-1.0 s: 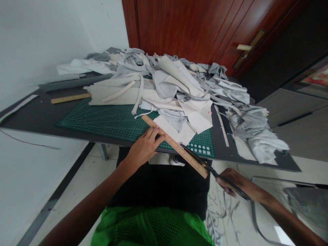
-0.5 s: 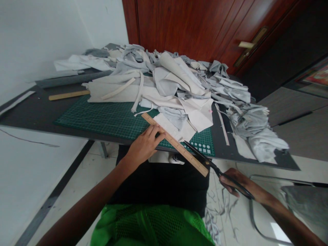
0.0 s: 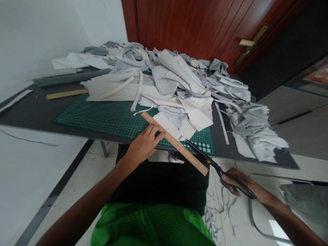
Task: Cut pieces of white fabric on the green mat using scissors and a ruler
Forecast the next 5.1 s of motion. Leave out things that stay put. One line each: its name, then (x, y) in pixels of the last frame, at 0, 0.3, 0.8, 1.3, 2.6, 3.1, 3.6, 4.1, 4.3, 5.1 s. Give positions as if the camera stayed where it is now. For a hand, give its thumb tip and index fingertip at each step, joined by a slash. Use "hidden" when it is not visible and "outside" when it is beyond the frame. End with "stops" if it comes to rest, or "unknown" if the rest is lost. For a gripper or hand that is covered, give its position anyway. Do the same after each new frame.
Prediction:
black tailor scissors: (216, 167) (214, 169) (211, 165) (208, 166) (207, 163) (206, 162) (207, 162) (204, 160) stops
right hand: (220, 177)/(233, 192) (219, 178)/(232, 193) (213, 172)/(227, 186) (210, 171)/(224, 179) (212, 168)/(222, 173) (213, 165)/(224, 171) (211, 168)/(225, 175) (210, 165)/(221, 172) stops

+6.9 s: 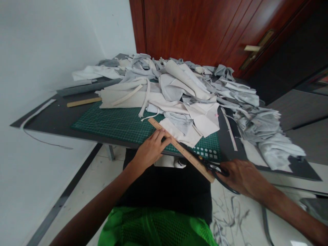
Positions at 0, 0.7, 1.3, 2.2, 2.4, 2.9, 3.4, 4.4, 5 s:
black tailor scissors: (208, 165) (208, 163) (208, 164) (207, 164) (206, 163) (206, 162) (206, 162) (225, 174) (208, 135)
left hand: (160, 152)/(172, 140) (160, 152)/(172, 139) (160, 151)/(171, 139) (161, 151)/(172, 139) (160, 151)/(171, 139) (161, 151)/(172, 139) (161, 151)/(171, 140) (172, 155)/(173, 140) (174, 138)/(186, 134)
right hand: (214, 169)/(224, 175) (214, 168)/(226, 174) (213, 169)/(227, 174) (212, 169)/(226, 175) (212, 169)/(226, 176) (211, 168)/(226, 175) (210, 168)/(225, 174) (231, 183)/(235, 187) (206, 146)/(211, 153)

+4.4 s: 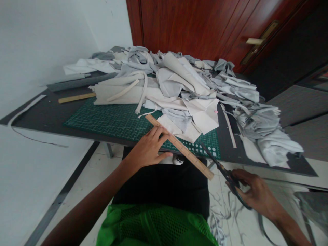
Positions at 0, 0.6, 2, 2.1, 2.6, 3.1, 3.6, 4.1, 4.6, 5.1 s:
black tailor scissors: (223, 171) (207, 132) (213, 143) (215, 147) (213, 148) (212, 148) (211, 147) (215, 148) (205, 140) (202, 138)
wooden ruler: (179, 146) (186, 142) stops
small white fabric piece: (178, 129) (184, 129) (186, 127) (186, 128) (185, 127) (185, 127) (185, 127) (185, 127) (183, 125) (182, 126)
left hand: (170, 152)/(171, 137) (172, 135)/(185, 131) (186, 128)/(180, 131) (186, 127)/(179, 131) (185, 126)/(180, 131) (185, 126)/(180, 131) (186, 126)/(179, 131) (186, 125)/(180, 130) (186, 123)/(185, 125) (184, 124)/(184, 126)
right hand: (229, 181)/(233, 184) (205, 144)/(210, 151) (220, 153)/(225, 156) (223, 156)/(230, 159) (223, 156)/(231, 158) (222, 155)/(231, 157) (222, 154)/(231, 155) (224, 154)/(233, 158) (213, 149)/(222, 150) (210, 145)/(219, 147)

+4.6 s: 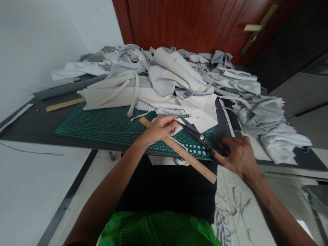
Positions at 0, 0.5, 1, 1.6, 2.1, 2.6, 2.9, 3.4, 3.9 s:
black tailor scissors: (204, 140) (200, 138) (200, 139) (200, 138) (199, 137) (197, 136) (197, 135) (208, 125) (204, 133)
left hand: (180, 124)/(181, 126) (179, 125)/(179, 127) (178, 126)/(179, 127) (179, 125)/(177, 128) (179, 124)/(176, 128) (180, 125)/(174, 130) (180, 125)/(174, 130) (181, 124)/(176, 126) (181, 121)/(178, 123)
right hand: (213, 149)/(222, 150) (209, 146)/(219, 147) (209, 146)/(219, 149) (210, 145)/(221, 149) (208, 145)/(220, 149) (205, 143)/(216, 147) (205, 143)/(218, 149) (211, 139)/(219, 145) (210, 145)/(216, 147)

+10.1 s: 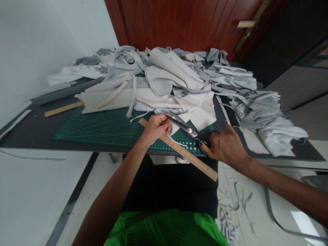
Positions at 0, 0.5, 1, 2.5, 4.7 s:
black tailor scissors: (193, 133) (193, 134) (192, 133) (193, 120) (228, 151)
wooden ruler: (178, 148) (178, 148) (178, 148) (178, 148) (168, 166)
left hand: (177, 121)/(174, 121) (176, 121)/(174, 124) (176, 120)/(173, 125) (175, 117)/(174, 120) (162, 147)/(169, 139)
right hand: (200, 142)/(214, 145) (200, 142)/(214, 146) (199, 142)/(213, 146) (199, 134)/(208, 143) (235, 162)/(240, 172)

